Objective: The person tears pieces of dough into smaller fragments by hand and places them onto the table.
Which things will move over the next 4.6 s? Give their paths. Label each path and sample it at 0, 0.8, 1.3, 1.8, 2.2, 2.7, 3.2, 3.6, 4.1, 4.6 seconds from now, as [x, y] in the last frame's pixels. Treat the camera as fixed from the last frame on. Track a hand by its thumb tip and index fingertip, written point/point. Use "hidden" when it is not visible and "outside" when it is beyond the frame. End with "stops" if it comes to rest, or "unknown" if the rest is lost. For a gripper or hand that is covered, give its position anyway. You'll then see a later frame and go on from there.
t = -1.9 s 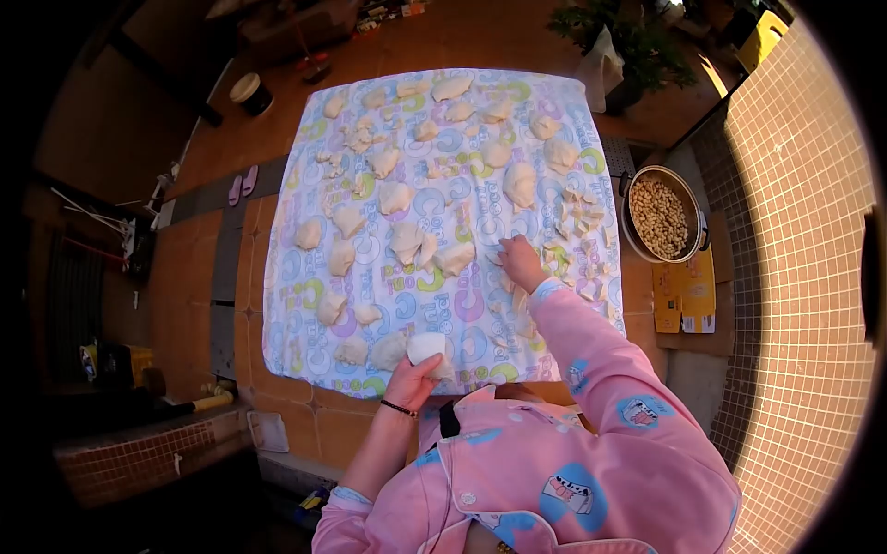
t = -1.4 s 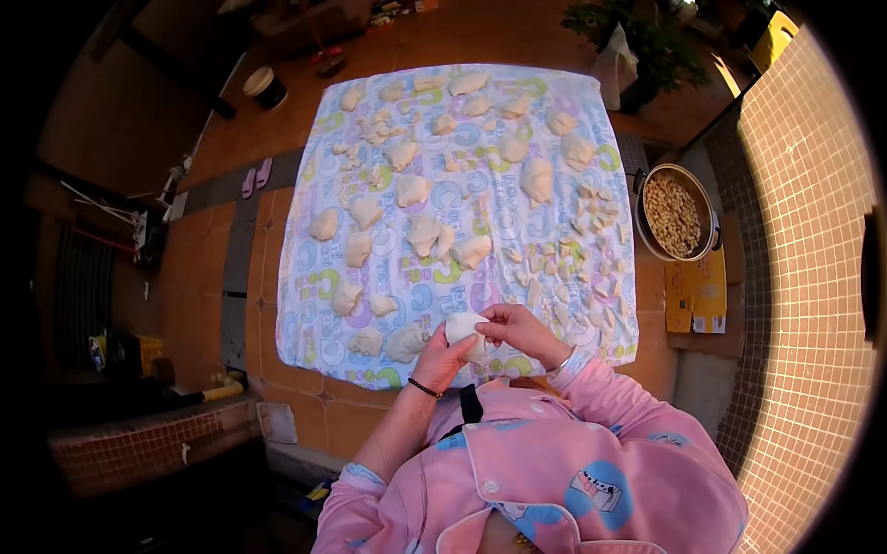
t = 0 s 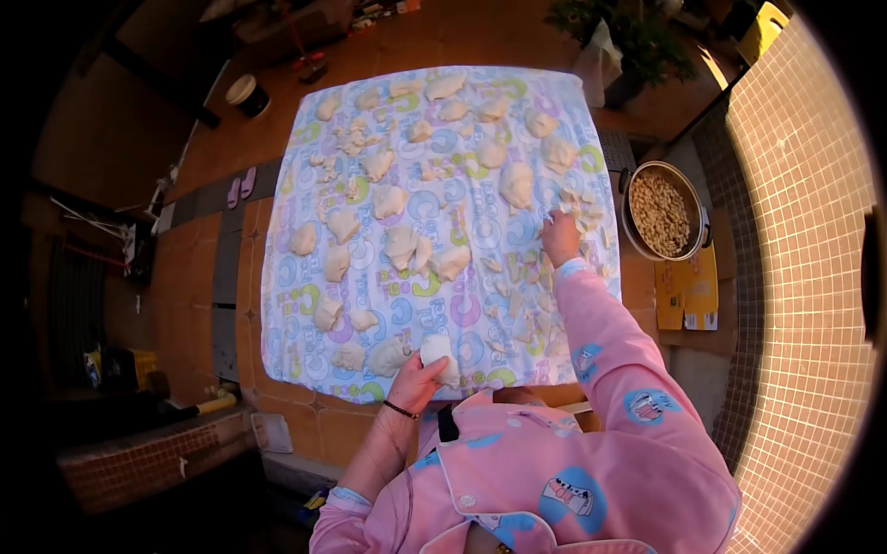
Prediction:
white dough chunk: [437, 353] [466, 346] [455, 352] [453, 357] [459, 357] [458, 357] [476, 343] [470, 350] [446, 353] [447, 352]
left hand: [443, 360]/[445, 345] [462, 346]/[467, 331] [456, 349]/[462, 337] [453, 355]/[456, 344] [459, 353]/[463, 341] [457, 353]/[462, 341] [484, 350]/[480, 333] [478, 355]/[476, 340] [450, 352]/[451, 339] [449, 348]/[452, 337]
right hand: [548, 222]/[551, 219] [479, 340]/[477, 344] [561, 252]/[565, 249] [576, 246]/[573, 238] [571, 247]/[572, 243] [575, 248]/[576, 242] [490, 338]/[487, 335] [487, 339]/[485, 342] [517, 243]/[523, 236] [510, 241]/[512, 237]

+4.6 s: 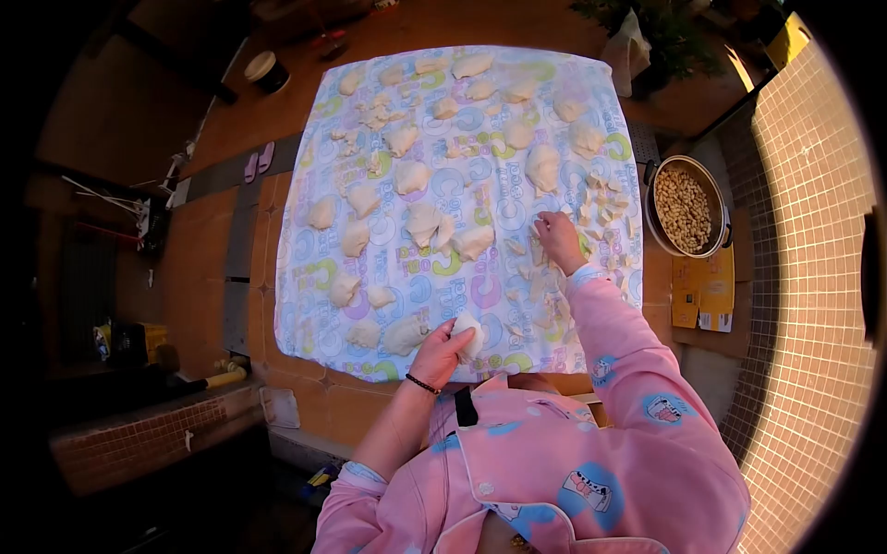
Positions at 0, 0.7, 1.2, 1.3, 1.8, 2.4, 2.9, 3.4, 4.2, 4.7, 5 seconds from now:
left hand: [469, 330]/[473, 318] [490, 349]/[484, 333] [484, 348]/[478, 333] [482, 346]/[477, 330] [464, 345]/[461, 332] [468, 335]/[467, 319] [477, 343]/[478, 326] [474, 332]/[476, 318] [467, 330]/[467, 313] [476, 330]/[477, 314] [470, 330]/[474, 316]
right hand: [536, 224]/[537, 220] [493, 332]/[491, 333] [488, 327]/[483, 327] [489, 317]/[482, 317] [509, 228]/[513, 224] [476, 329]/[470, 322] [490, 332]/[483, 328] [527, 270]/[518, 268] [527, 246]/[524, 246] [493, 332]/[490, 321] [494, 330]/[488, 323]

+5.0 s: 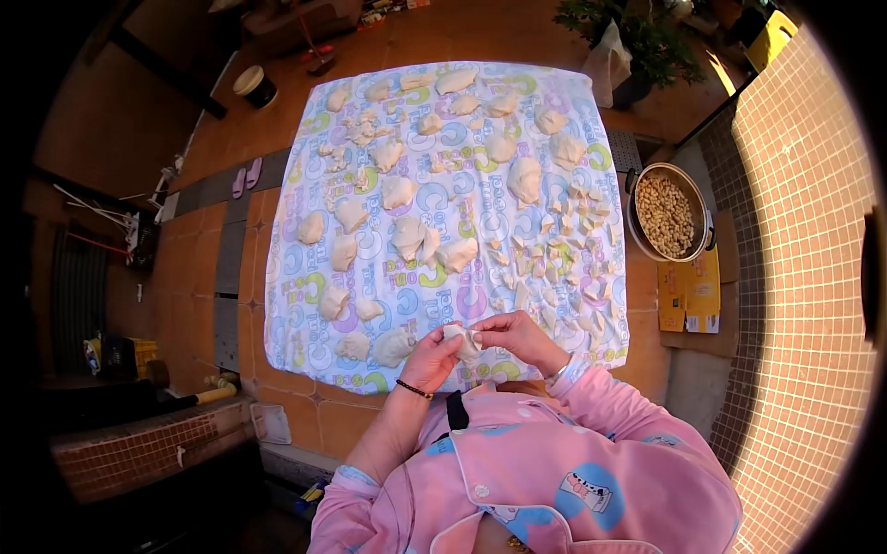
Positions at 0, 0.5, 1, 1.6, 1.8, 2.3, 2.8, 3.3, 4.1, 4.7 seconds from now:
white dough chunk: [460, 339] [443, 345] [449, 340] [458, 346] [454, 347] [433, 353] [426, 352] [446, 336] [434, 343] [431, 340]
left hand: [457, 338]/[460, 325] [434, 335]/[438, 329] [440, 337]/[439, 326] [458, 343]/[455, 330] [452, 344]/[456, 334] [431, 352]/[433, 341] [423, 348]/[420, 338] [446, 340]/[441, 327] [430, 343]/[430, 330] [425, 341]/[427, 329]
right hand: [480, 337]/[474, 331] [503, 224]/[506, 223] [475, 297]/[470, 293] [481, 343]/[473, 334] [476, 345]/[468, 335] [486, 227]/[486, 219] [473, 247]/[473, 240] [461, 342]/[457, 333] [502, 216]/[507, 210] [479, 265]/[478, 263]

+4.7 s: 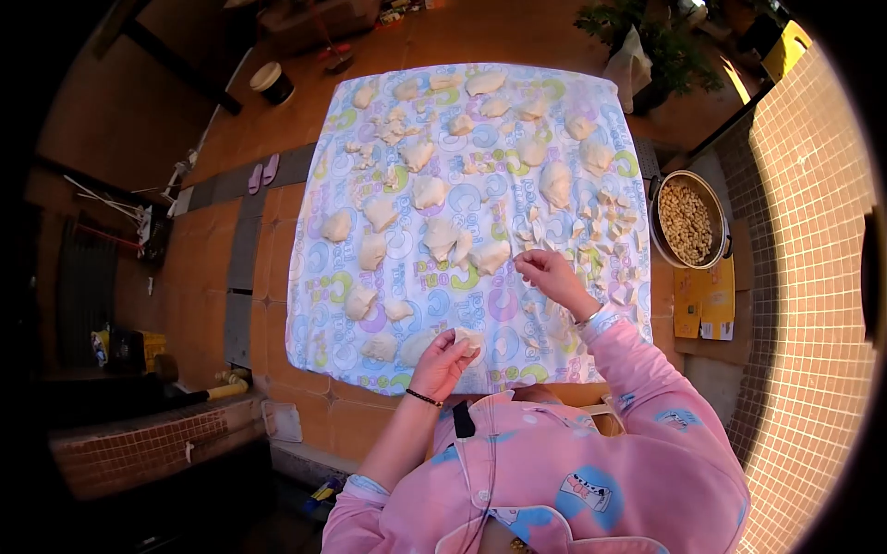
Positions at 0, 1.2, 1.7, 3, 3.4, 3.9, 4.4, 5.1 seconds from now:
white dough chunk: [468, 342] [471, 338] [464, 332] [467, 332] [469, 332] [486, 341] [495, 344] [481, 332]
left hand: [463, 343]/[464, 331] [460, 336]/[472, 334] [456, 336]/[464, 327] [462, 338]/[463, 320] [464, 343]/[463, 323] [482, 351]/[481, 331] [490, 351]/[492, 337] [476, 338]/[480, 320]
right hand: [519, 268]/[516, 266] [525, 236]/[525, 235] [513, 203]/[514, 194] [515, 214]/[518, 209] [489, 316]/[478, 298] [498, 349]/[493, 331] [507, 348]/[502, 338] [523, 275]/[518, 275]

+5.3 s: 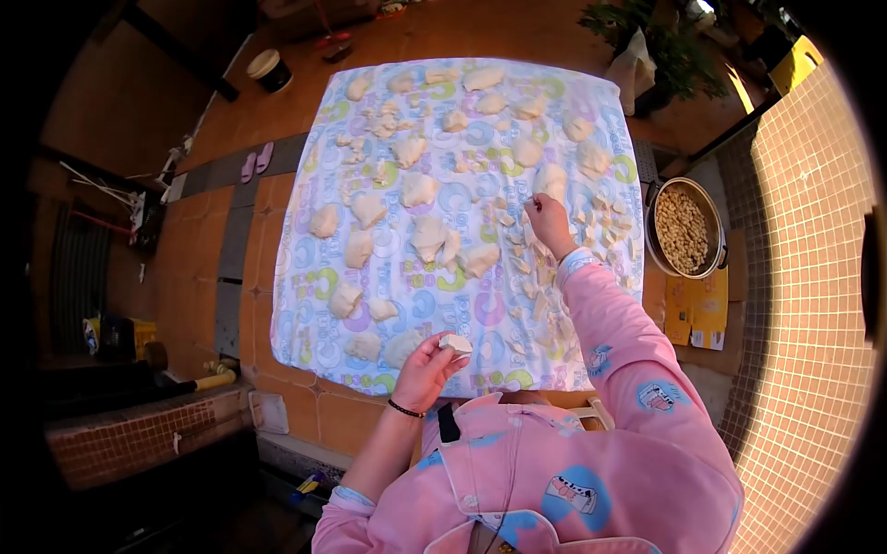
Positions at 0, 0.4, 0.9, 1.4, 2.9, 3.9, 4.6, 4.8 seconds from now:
white dough chunk: [456, 343] [448, 339] [469, 341] [489, 356] hidden hidden hidden hidden
white dough chunk: [478, 259] [478, 259] [478, 259] [478, 259] [483, 255] [470, 313] [413, 325] [405, 324]
left hand: [449, 349]/[454, 333] [437, 346]/[439, 327] [468, 355]/[467, 334] [487, 362]/[489, 350] [480, 270]/[477, 243] [461, 322]/[463, 301] [406, 337]/[416, 311] [395, 332]/[412, 311]
right hand: [526, 207]/[530, 200] [523, 198]/[527, 185] [481, 343]/[475, 337] [502, 359]/[497, 357] [535, 345]/[537, 333] [504, 327]/[498, 325] [432, 345]/[431, 341] [436, 338]/[430, 336]

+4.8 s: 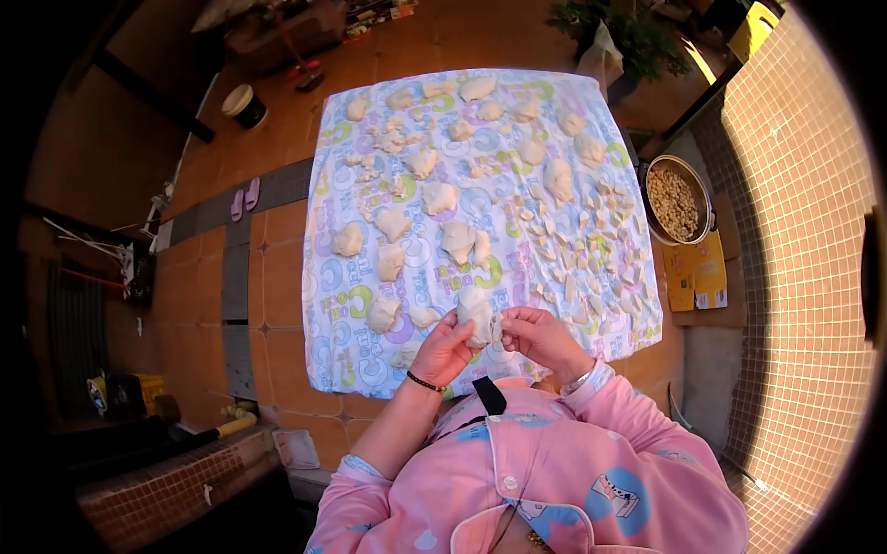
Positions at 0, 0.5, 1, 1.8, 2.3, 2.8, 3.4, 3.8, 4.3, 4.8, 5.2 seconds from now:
white dough chunk: [475, 316] [454, 315] [448, 312] [445, 313] [442, 313] [460, 323] [449, 305] [450, 307] [465, 315] [463, 320] [456, 319]
left hand: [468, 325]/[475, 304] [453, 328]/[453, 303] [455, 330]/[450, 302] [448, 327]/[445, 306] [445, 329]/[445, 305] [461, 339]/[468, 312] [441, 316]/[453, 301] [447, 319]/[455, 301] [461, 323]/[471, 303] [458, 329]/[472, 312] [453, 328]/[463, 313]
right hand: [508, 321]/[500, 322] [525, 262]/[531, 260] [479, 328]/[477, 319] [523, 250]/[525, 249] [485, 297]/[482, 304] [482, 322]/[479, 325] [514, 237]/[516, 242] [483, 269]/[482, 279] [482, 310]/[488, 321] [480, 312]/[486, 325] [511, 253]/[512, 264]

